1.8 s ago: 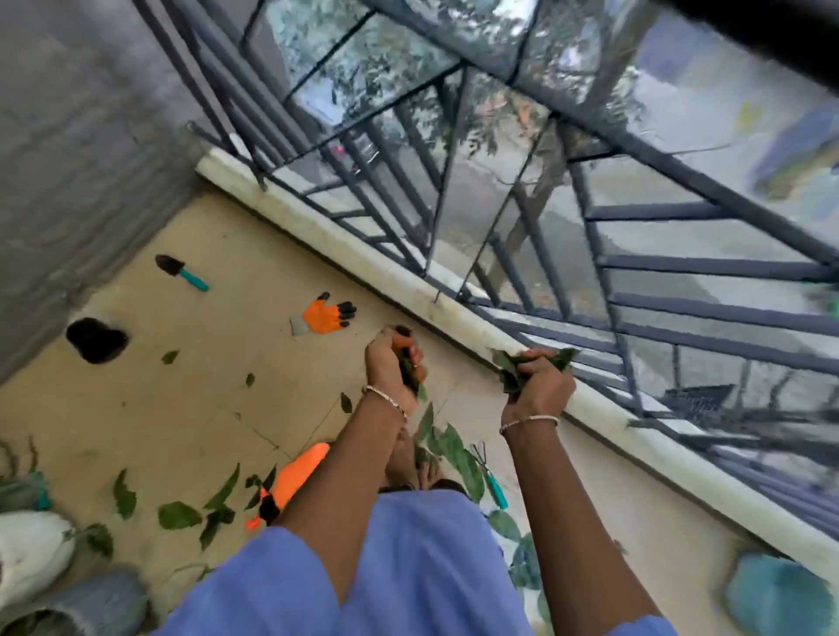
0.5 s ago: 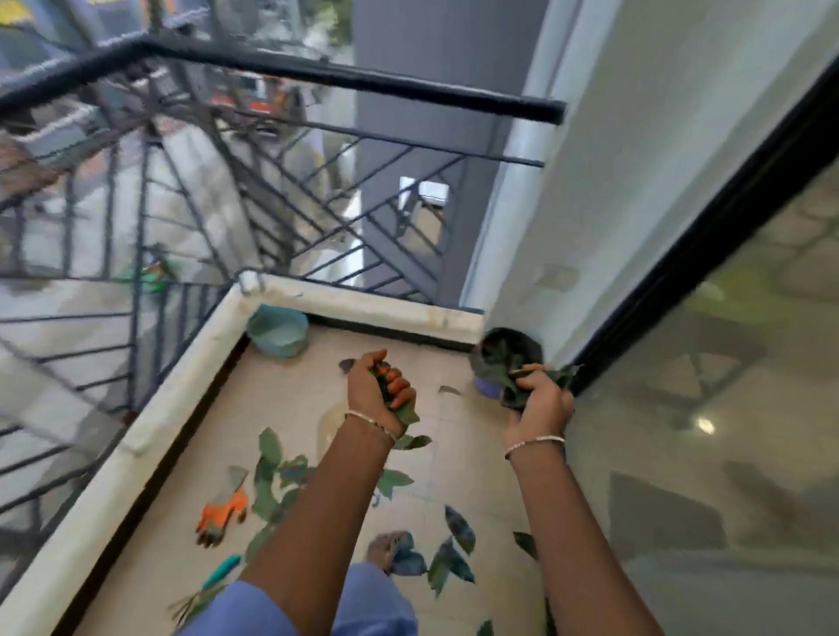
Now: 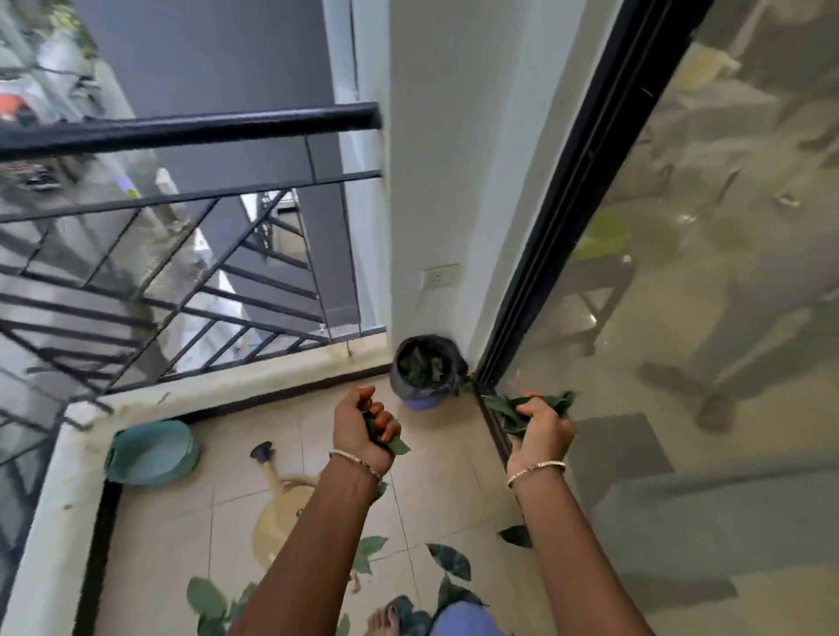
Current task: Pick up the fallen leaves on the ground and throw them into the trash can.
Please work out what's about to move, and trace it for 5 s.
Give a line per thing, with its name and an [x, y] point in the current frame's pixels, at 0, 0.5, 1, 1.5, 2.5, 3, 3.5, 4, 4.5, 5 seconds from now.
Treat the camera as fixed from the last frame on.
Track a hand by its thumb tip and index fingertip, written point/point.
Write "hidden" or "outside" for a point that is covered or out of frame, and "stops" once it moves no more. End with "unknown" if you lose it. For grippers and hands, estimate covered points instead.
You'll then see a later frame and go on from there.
bunch of green leaves: [381, 431] [416, 352] [423, 347] [418, 366] [418, 366] [418, 366] hidden hidden hidden hidden
bunch of green leaves: [522, 409] [516, 336] [490, 336] [467, 375] [429, 359] [429, 359] hidden hidden hidden hidden
left hand: [376, 395]/[366, 405] [415, 335]/[405, 334] [419, 338]/[416, 335] [416, 346]/[409, 352] [383, 354]/[381, 355] [355, 309]/[351, 311] [273, 405]/[264, 401] outside unknown
right hand: [517, 411]/[525, 399] [513, 342]/[519, 332] [487, 343]/[490, 332] [467, 380]/[469, 370] [432, 364]/[443, 363] [430, 316]/[434, 306] [401, 337]/[395, 325] outside unknown

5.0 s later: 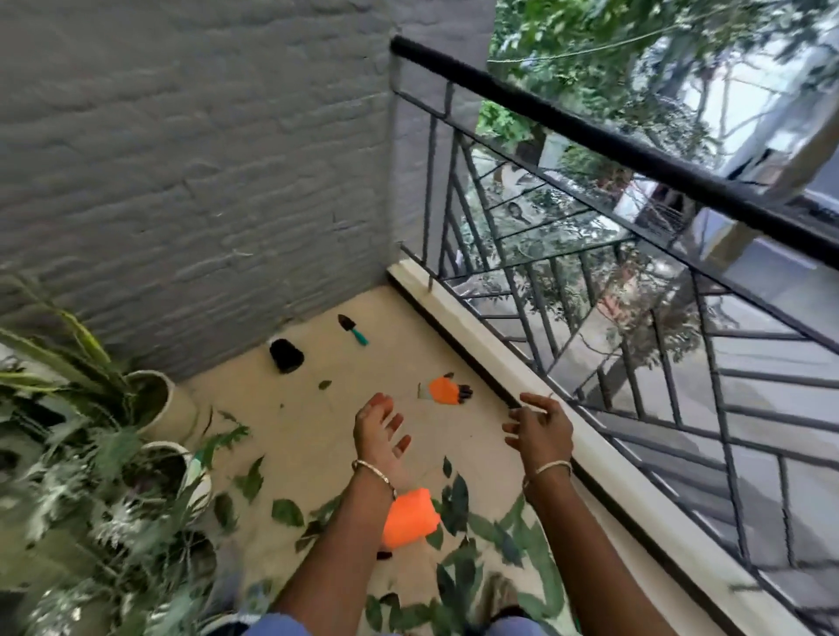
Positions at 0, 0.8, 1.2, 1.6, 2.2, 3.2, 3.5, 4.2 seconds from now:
bunch of pointed green leaves: [308, 519] [308, 519] [308, 519] [308, 519] [312, 516] [316, 499] [299, 495] [263, 492]
bunch of small green leaves: [375, 420] [375, 420] [375, 420] [375, 420] [374, 419] [322, 381] hidden hidden
left hand: [387, 403]/[388, 399] [365, 396]/[361, 387] [323, 397]/[316, 392] [318, 444]/[309, 443] [315, 491]/[304, 528] [301, 493]/[303, 500] [289, 497]/[290, 493] [255, 478]/[247, 490]
right hand: [527, 413]/[524, 400] [444, 308]/[438, 303] [384, 323]/[376, 321] [362, 395]/[358, 391] [380, 416]/[374, 416] [321, 379]/[320, 377] [319, 388]/[319, 386] [307, 391]/[320, 395]

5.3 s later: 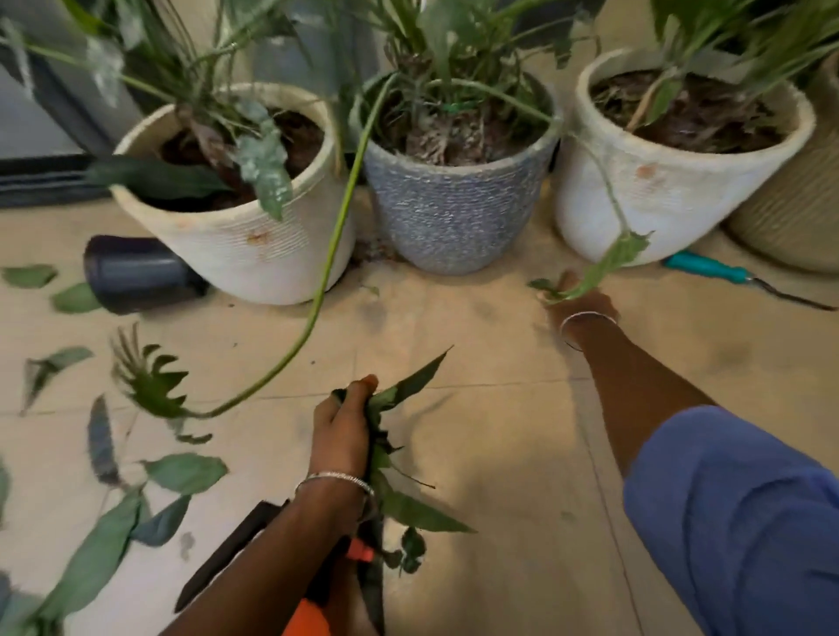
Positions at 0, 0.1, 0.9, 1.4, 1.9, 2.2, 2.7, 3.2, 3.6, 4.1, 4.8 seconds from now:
bunch of pointed green leaves: [387, 439] [388, 440] [483, 414] hidden hidden hidden hidden hidden hidden hidden outside
bunch of small green leaves: [556, 291] [568, 296] outside hidden hidden hidden hidden hidden hidden hidden outside
left hand: [372, 376]/[374, 392] [371, 376]/[372, 393] [472, 277]/[496, 286] unknown
right hand: [543, 290]/[564, 291] [556, 297]/[564, 305] outside unknown

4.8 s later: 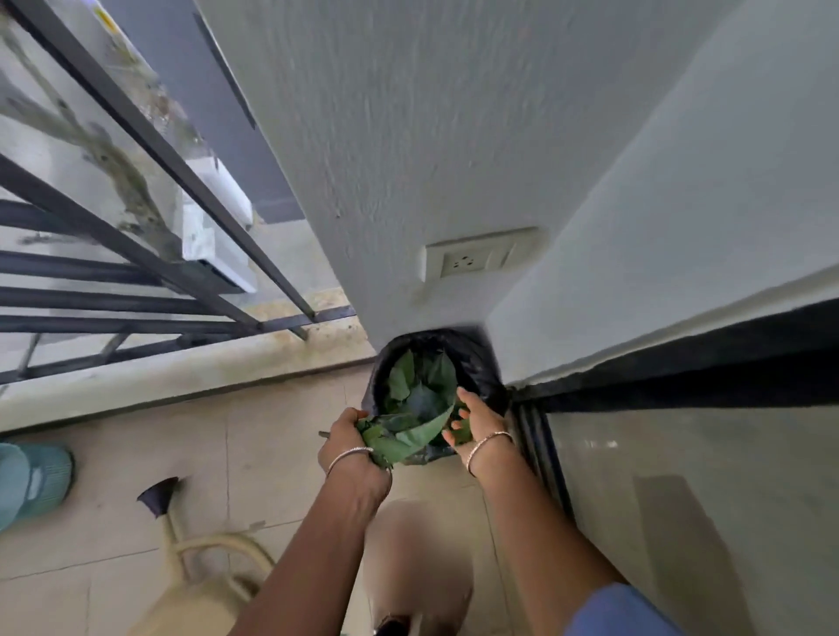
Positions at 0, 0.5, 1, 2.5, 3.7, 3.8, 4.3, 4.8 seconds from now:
bunch of pointed green leaves: [400, 434] [420, 392] stops
bunch of small green leaves: [461, 428] [450, 407] hidden hidden hidden hidden hidden hidden
left hand: [370, 419]/[366, 425] [404, 360]/[405, 378] [323, 415]/[344, 428] unknown
right hand: [452, 391]/[453, 404] [480, 395]/[471, 396] [482, 423]/[472, 421] unknown

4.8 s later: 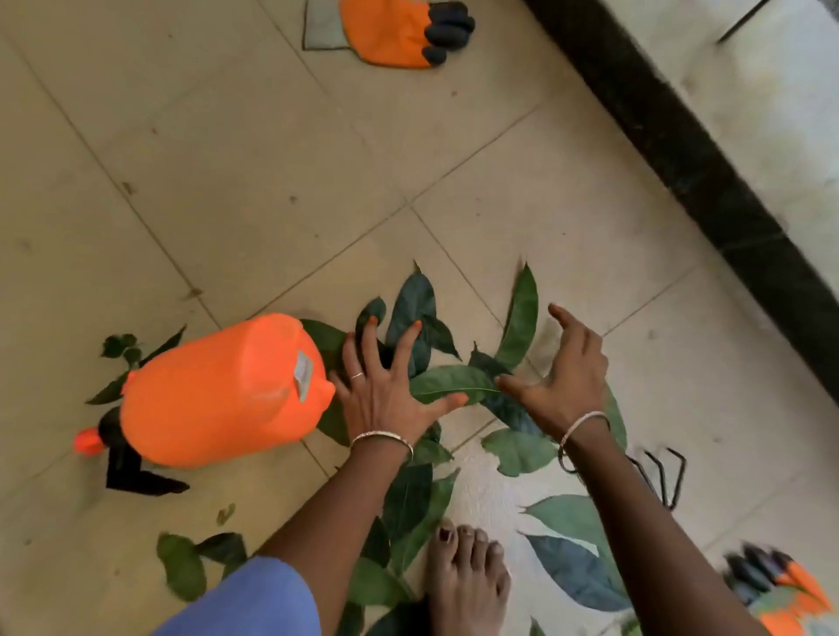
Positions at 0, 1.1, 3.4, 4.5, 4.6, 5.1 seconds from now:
bunch of broad green leaves: [404, 330] [406, 328] hidden hidden hidden outside
bunch of long green leaves: [511, 361] [535, 376] hidden hidden hidden outside
left hand: [468, 396]/[411, 323] [424, 328]/[414, 334] unknown
right hand: [494, 379]/[551, 309] [524, 400]/[532, 397] unknown

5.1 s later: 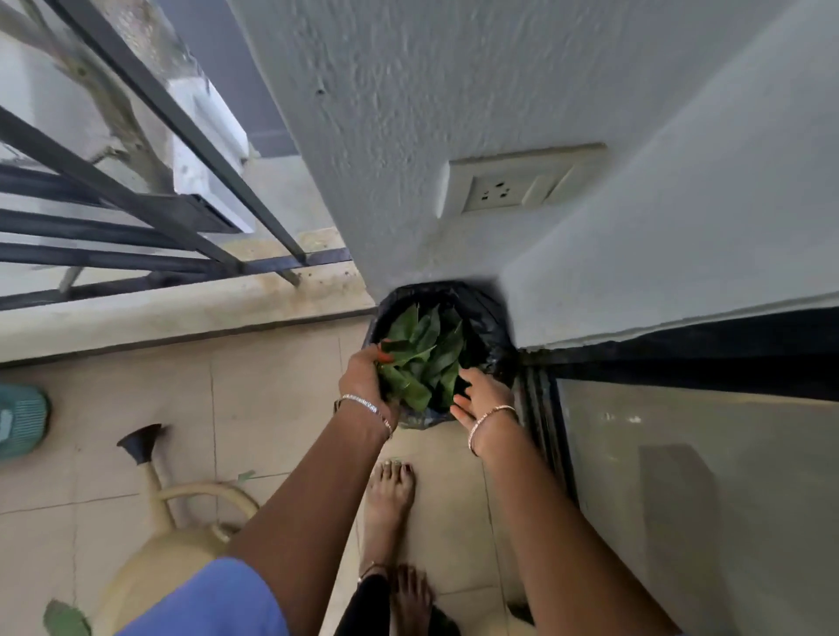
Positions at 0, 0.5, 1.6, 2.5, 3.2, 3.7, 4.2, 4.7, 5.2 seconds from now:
bunch of broad green leaves: [405, 374] [418, 359] [418, 359] [418, 359] [418, 359] hidden hidden hidden hidden
bunch of long green leaves: [448, 361] [438, 336] [438, 336] hidden hidden hidden hidden hidden hidden
dark green leaf: hidden hidden [292, 535] [310, 537] hidden hidden outside outside outside
bunch of narrow green leaves: hidden [343, 405] [343, 405] [372, 468] hidden hidden [267, 625] outside outside
left hand: [395, 363]/[400, 348] [403, 337]/[393, 326] [273, 547]/[266, 545] [304, 537]/[300, 540] outside outside outside outside outside
right hand: [458, 373]/[460, 378] [474, 465]/[471, 463] [346, 450]/[356, 423] [379, 471]/[374, 462] [323, 633]/[331, 627] outside outside/[288, 595] outside outside

